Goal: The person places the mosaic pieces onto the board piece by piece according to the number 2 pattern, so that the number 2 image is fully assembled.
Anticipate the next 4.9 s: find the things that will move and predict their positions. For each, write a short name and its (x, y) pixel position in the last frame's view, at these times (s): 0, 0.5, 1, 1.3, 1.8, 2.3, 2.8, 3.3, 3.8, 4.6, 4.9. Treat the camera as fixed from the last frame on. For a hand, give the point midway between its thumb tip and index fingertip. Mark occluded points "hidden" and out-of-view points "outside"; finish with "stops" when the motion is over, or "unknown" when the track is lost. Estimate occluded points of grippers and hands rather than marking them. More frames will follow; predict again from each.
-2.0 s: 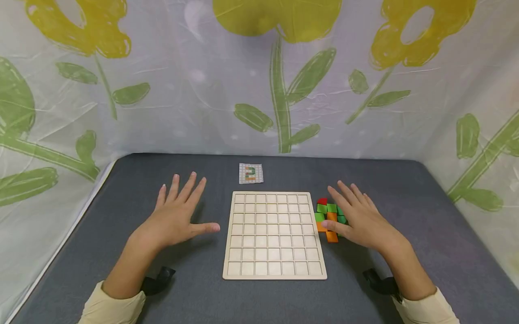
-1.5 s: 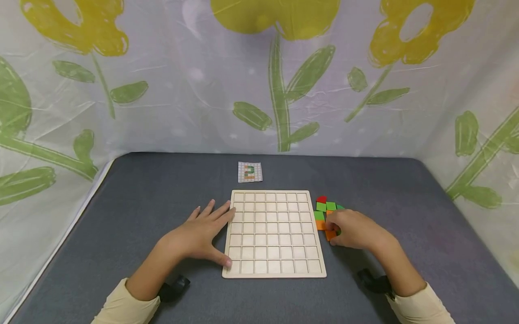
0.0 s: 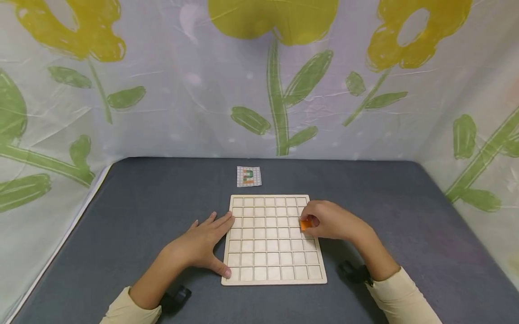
orange square tile: (306, 224) (296, 221) (289, 217) (284, 216) (275, 215) (268, 213) (263, 211) stops
right hand: (300, 228) (291, 224) (283, 222) (280, 218) (272, 214) (265, 213) (261, 211) (259, 210) (262, 216) (329, 209) (327, 210)

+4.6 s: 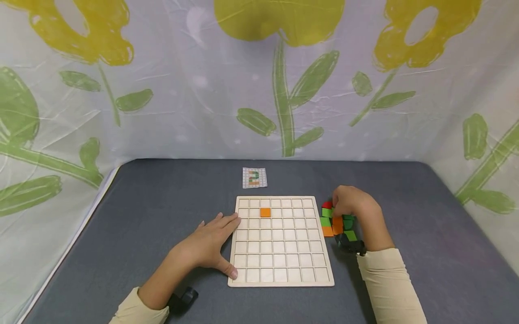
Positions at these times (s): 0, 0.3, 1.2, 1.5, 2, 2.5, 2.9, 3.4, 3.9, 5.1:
light green square tile: hidden hidden (332, 208) (332, 207) (321, 208) (311, 211) (300, 213) (290, 212) (282, 213) (276, 213)
right hand: (336, 211) (334, 211) (329, 204) (328, 204) (318, 203) (307, 206) (298, 208) (289, 208) (281, 209) (273, 212)

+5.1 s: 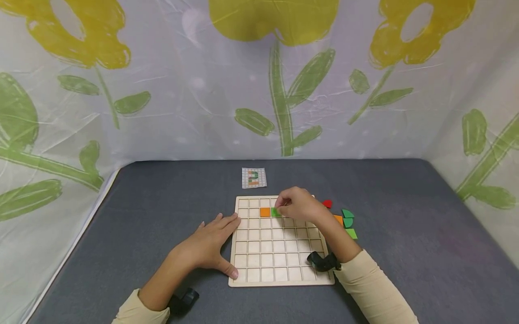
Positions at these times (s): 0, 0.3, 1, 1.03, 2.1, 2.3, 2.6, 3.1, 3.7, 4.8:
dark green quarter-circle tile: (348, 214) (348, 214) hidden hidden (343, 208) (343, 208) (339, 206) (333, 204) (313, 207) (291, 211)
right hand: (272, 211) (272, 211) (341, 215) (341, 215) (336, 208) (336, 208) (336, 206) (328, 203) (310, 205) (290, 209)

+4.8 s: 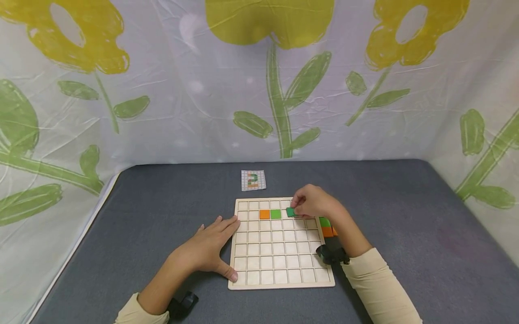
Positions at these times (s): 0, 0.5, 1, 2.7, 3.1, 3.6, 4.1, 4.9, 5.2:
light green square tile: hidden hidden hidden (322, 209) (321, 210) (315, 212) (310, 214) (293, 221) (289, 223)
right hand: (289, 211) (284, 212) (295, 211) (319, 206) (317, 207) (312, 207) (307, 209) (291, 215) (286, 217)

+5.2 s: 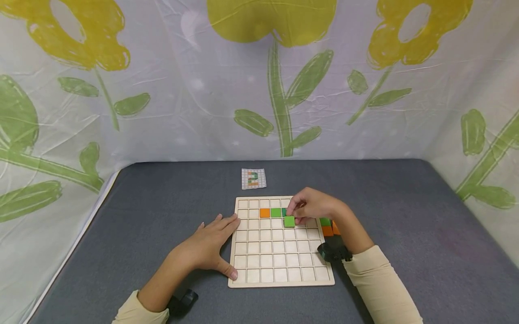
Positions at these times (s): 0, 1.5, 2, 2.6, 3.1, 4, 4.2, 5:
dark green quarter-circle tile: (348, 222) (348, 222) hidden hidden (345, 217) (333, 218) (330, 219) (317, 223)
right hand: (286, 216) (336, 209) (342, 221) (341, 214) (340, 214) (329, 214) (326, 214) (313, 219)

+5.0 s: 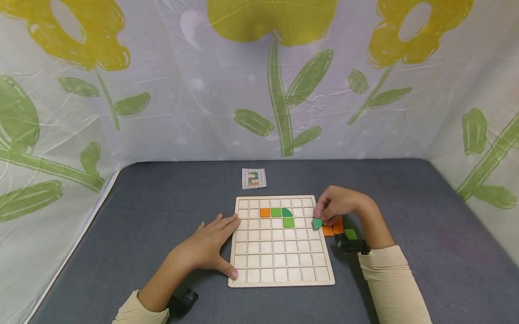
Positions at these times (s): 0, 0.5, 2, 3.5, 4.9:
dark green quarter-circle tile: (317, 223) (306, 228) (288, 233) stops
orange square tile: hidden hidden hidden (337, 219) (323, 211)
light green square tile: (350, 234) (350, 234) (350, 234) (350, 234) (332, 212)
right hand: (313, 219) (304, 223) (286, 227) (342, 221) (326, 212)

